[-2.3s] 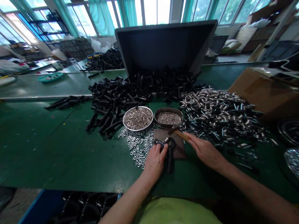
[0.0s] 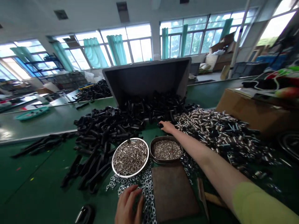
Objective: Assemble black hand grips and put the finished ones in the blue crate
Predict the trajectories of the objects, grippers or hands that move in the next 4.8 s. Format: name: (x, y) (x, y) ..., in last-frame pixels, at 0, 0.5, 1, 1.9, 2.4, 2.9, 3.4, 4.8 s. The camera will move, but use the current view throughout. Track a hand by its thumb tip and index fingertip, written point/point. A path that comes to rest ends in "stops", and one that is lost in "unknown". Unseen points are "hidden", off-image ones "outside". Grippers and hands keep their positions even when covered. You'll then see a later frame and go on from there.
straight black grip handle: (161, 125) (166, 201) (109, 221) (133, 201) outside outside outside outside
metal spring with adjusting bolt: hidden hidden (200, 145) (182, 213) (174, 220) outside (179, 216) (176, 209)
left hand: (140, 197)/(141, 191) (168, 201)/(166, 180) (121, 210)/(120, 203) (126, 202)/(132, 195) outside/(169, 218) outside/(162, 219) outside/(175, 223) (175, 219)/(184, 223)
right hand: (159, 127)/(160, 124) (175, 195)/(163, 185) (200, 145)/(201, 146) (181, 222)/(180, 208) outside/(174, 216) outside/(171, 218) (178, 223)/(175, 211) (196, 190)/(195, 192)

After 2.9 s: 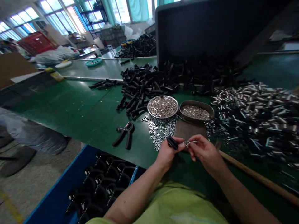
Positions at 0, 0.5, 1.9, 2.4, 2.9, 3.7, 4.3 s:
straight black grip handle: (173, 145) (180, 155) (188, 158) (193, 160) (191, 160) (184, 151) (182, 150)
metal spring with adjusting bolt: (189, 144) (198, 140) (195, 140) (194, 143) (200, 143) (181, 137) (178, 136)
left hand: (185, 145)/(182, 141) (193, 149)/(189, 148) (194, 142)/(197, 151) (199, 148)/(199, 157) (201, 148)/(200, 155) (183, 140)/(184, 142) (182, 140)/(185, 143)
right hand: (188, 142)/(189, 141) (197, 142)/(196, 138) (218, 137)/(216, 139) (199, 149)/(195, 149) (215, 126)/(212, 124) (199, 147)/(192, 145) (192, 145)/(188, 141)

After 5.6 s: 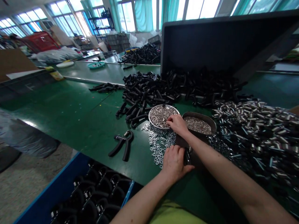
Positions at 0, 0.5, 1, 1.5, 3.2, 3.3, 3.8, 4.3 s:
wooden-handled hammer: (288, 215) (288, 215) (288, 215) (288, 215) hidden hidden (279, 200) (254, 179)
right hand: (167, 121)/(167, 122) (193, 149)/(190, 149) (191, 151)/(188, 152) (195, 128)/(195, 128) (195, 154)/(188, 152) (199, 156)/(191, 152) (238, 176)/(238, 177) (225, 161)/(215, 148)

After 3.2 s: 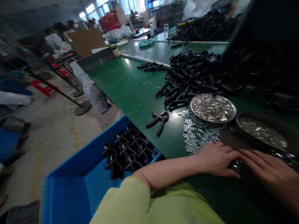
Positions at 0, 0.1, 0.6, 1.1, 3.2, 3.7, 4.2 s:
straight black grip handle: (237, 166) (237, 167) (237, 165) (237, 165) (250, 167) (254, 188) (266, 197)
metal spring with adjusting bolt: hidden (244, 154) (249, 160) (251, 161) (258, 148) (260, 164) (276, 160)
hooked black grip handle: hidden hidden hidden hidden hidden (171, 100) (229, 158)
left hand: (244, 179)/(240, 158) (240, 178)/(241, 158) (237, 175)/(235, 158) (237, 176)/(236, 159) (246, 157)/(245, 152) (186, 100)/(187, 97) (264, 177)/(235, 156)
right hand: (250, 164)/(236, 157) (256, 169)/(241, 160) outside outside (261, 160)/(259, 153) (255, 168)/(247, 165) (292, 174)/(268, 168)

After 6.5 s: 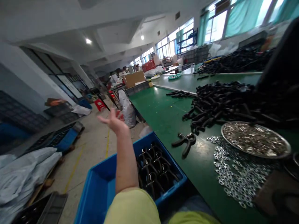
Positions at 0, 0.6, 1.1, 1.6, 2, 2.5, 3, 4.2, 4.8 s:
hooked black grip handle: hidden outside outside (296, 212) (286, 210) (298, 216) outside (271, 196) (279, 198)
left hand: (112, 110)/(99, 115) (246, 187)/(249, 162) outside outside outside/(298, 192) outside outside (254, 142)/(251, 143) (292, 198)/(289, 199)

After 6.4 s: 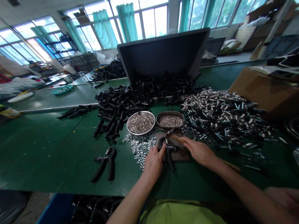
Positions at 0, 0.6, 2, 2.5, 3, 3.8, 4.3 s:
wooden-handled hammer: (203, 153) (224, 157) (213, 150) (213, 150) (213, 150) (213, 150) (235, 152)
straight black grip handle: (170, 159) (158, 155) (162, 154) (161, 155) (158, 155) (160, 150) (161, 147)
hooked black grip handle: (160, 148) (171, 156) (174, 157) stops
left hand: (159, 156)/(165, 145) (170, 157)/(171, 152) (166, 121)/(167, 120) (159, 143)/(158, 144) (167, 148)/(167, 149) (169, 148)/(169, 146) (163, 158)/(170, 147)
right hand: (186, 143)/(181, 139) (206, 152)/(202, 145) (174, 123)/(172, 122) (172, 139)/(172, 140) (172, 140)/(171, 140) (188, 136)/(189, 136) (209, 147)/(209, 147)

